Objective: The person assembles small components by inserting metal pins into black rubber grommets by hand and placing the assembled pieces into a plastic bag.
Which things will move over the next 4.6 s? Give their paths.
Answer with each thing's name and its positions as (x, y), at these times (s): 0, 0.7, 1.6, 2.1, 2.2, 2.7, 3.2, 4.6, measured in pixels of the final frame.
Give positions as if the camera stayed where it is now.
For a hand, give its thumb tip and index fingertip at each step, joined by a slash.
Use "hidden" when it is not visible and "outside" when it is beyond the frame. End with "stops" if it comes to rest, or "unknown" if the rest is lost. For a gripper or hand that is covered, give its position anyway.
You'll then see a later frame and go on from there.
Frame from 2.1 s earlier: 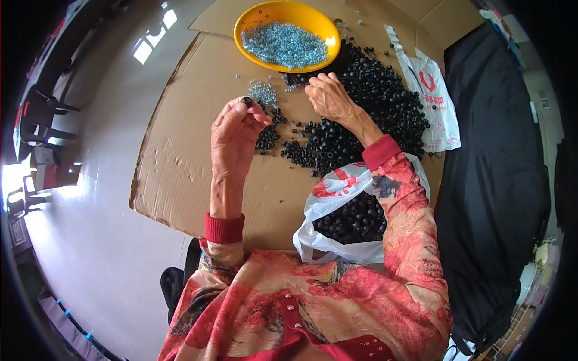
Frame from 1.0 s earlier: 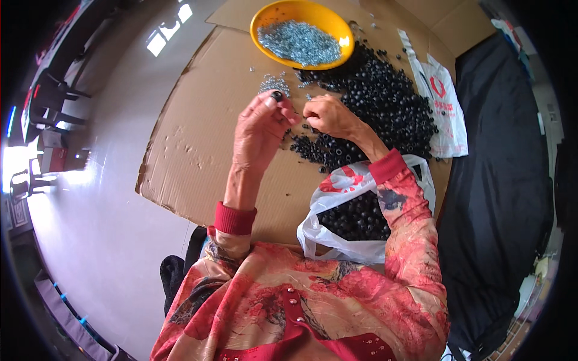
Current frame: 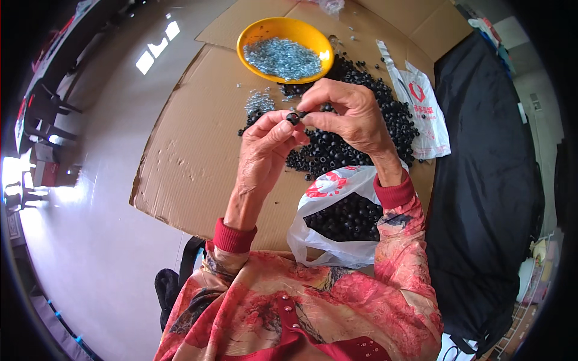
black rubber grommet: (293, 118) (300, 122) (304, 122) (303, 121) (302, 121) (303, 118) (301, 124) hidden
left hand: (285, 124)/(293, 117) (296, 129)/(299, 118) (292, 123)/(302, 118) (289, 124)/(300, 119) (289, 124)/(299, 118) (289, 122)/(299, 114) (290, 127)/(299, 121) (265, 125)/(272, 123)
right hand: (307, 116)/(304, 106) (310, 119)/(304, 113) (313, 115)/(308, 111) (309, 111)/(308, 107) (312, 112)/(310, 108) (310, 126)/(308, 108) (306, 131)/(305, 117) (311, 146)/(308, 142)

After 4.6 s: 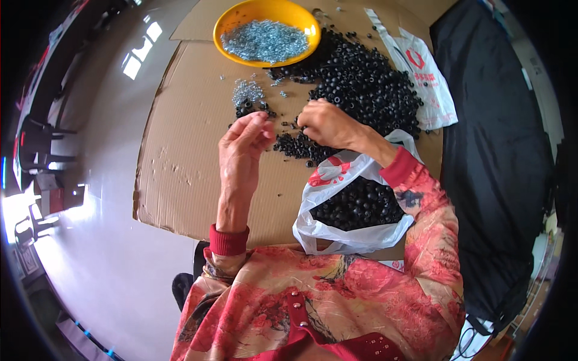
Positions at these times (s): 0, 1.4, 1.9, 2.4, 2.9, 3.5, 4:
black rubber grommet: hidden (279, 109) (278, 110) (228, 104) (223, 102) (239, 98) (257, 104)
left hand: (252, 117)/(260, 114) (261, 109)/(283, 98) (261, 108)/(284, 102) (219, 107)/(233, 104) (213, 108)/(223, 103) (229, 103)/(244, 97) (248, 106)/(260, 99)
right hand: (307, 130)/(304, 126) (285, 113)/(273, 99) (283, 113)/(276, 101) (295, 69)/(291, 64) (285, 85)/(283, 82) (268, 84)/(268, 81) (266, 102)/(267, 99)

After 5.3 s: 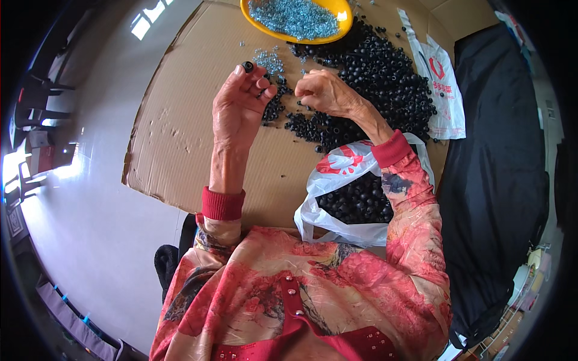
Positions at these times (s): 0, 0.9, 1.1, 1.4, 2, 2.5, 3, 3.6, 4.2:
black rubber grommet: (247, 67) (291, 75) (293, 77) (298, 83) (308, 83) (319, 86) (315, 83) (315, 76) (317, 76)
left hand: (235, 72)/(250, 69) (275, 79)/(290, 78) (275, 82)/(292, 75) (284, 85)/(299, 76) (299, 88)/(313, 85) (298, 90)/(316, 87) (296, 86)/(315, 83) (301, 82)/(313, 75) (301, 79)/(316, 74)
right hand: (305, 98)/(305, 95) (309, 76)/(302, 61) (307, 78)/(303, 66) (312, 82)/(309, 76) (327, 73)/(318, 69) (335, 77)/(328, 70) (331, 77)/(329, 67) (331, 67)/(330, 62) (328, 84)/(327, 67)

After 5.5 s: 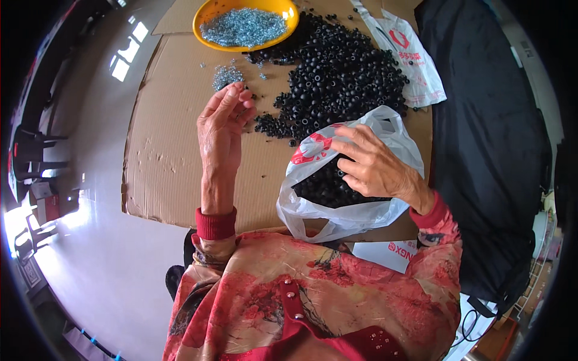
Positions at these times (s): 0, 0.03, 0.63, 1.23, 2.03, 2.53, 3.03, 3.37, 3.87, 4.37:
black rubber grommet: hidden hidden hidden hidden hidden hidden hidden (283, 67) (262, 84) (263, 84)
left hand: (231, 89)/(241, 85) (230, 89)/(240, 86) (213, 92)/(221, 88) (201, 93)/(207, 90) (209, 95)/(214, 91) (255, 97)/(260, 94) (217, 55)/(190, 33) (255, 92)/(261, 90) (251, 86)/(266, 82) (249, 87)/(263, 85)
right hand: (349, 173)/(349, 163) (348, 175)/(349, 166) (310, 34)/(307, 23) (261, 99)/(263, 91) (294, 60)/(290, 56) (293, 72)/(290, 73) (289, 74)/(289, 75) (288, 72)/(278, 65) (270, 90)/(255, 71) (269, 90)/(258, 78)

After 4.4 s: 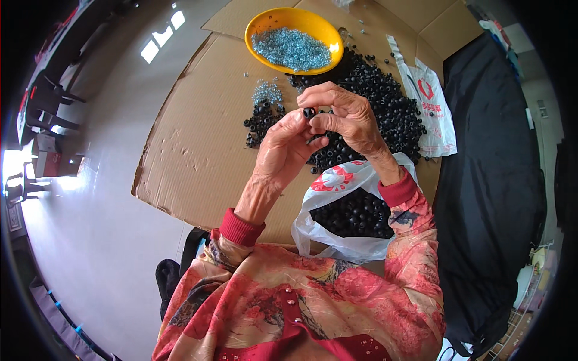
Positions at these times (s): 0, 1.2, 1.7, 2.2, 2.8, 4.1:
black rubber grommet: (309, 113) (254, 99) (259, 100) (278, 104) (287, 112) (270, 99)
left hand: (295, 112)/(307, 113) (243, 103)/(253, 101) (250, 103)/(261, 101) (267, 105)/(279, 104) (280, 113)/(289, 109) (259, 102)/(271, 98)
right hand: (314, 121)/(307, 107) (312, 98)/(305, 95) (316, 87)/(312, 86) (310, 102)/(313, 100) (295, 114)/(297, 112) (312, 115)/(311, 110)

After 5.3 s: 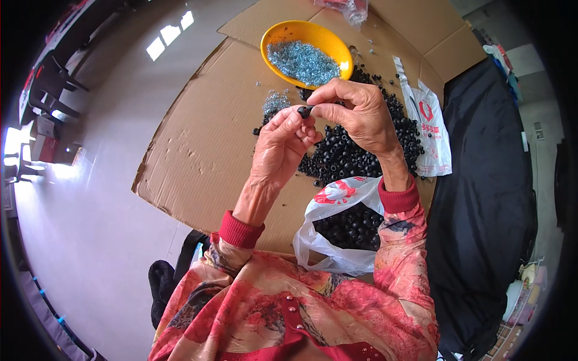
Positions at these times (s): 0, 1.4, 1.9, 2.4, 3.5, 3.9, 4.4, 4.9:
black rubber grommet: (303, 112) (317, 110) (316, 115) (321, 118) (332, 129) (359, 218) hidden hidden
left hand: (293, 113)/(304, 110) (303, 115)/(312, 109) (301, 116)/(309, 115) (306, 119)/(316, 116) (319, 122)/(331, 124) (287, 110)/(305, 108) (277, 112)/(287, 110) (268, 110)/(274, 109)
right hand: (317, 108)/(314, 102) (325, 113)/(325, 101) (323, 122)/(325, 106) (331, 117)/(330, 108) (335, 131)/(339, 118) (363, 221)/(364, 210) (333, 150)/(334, 146) (308, 141)/(312, 141)

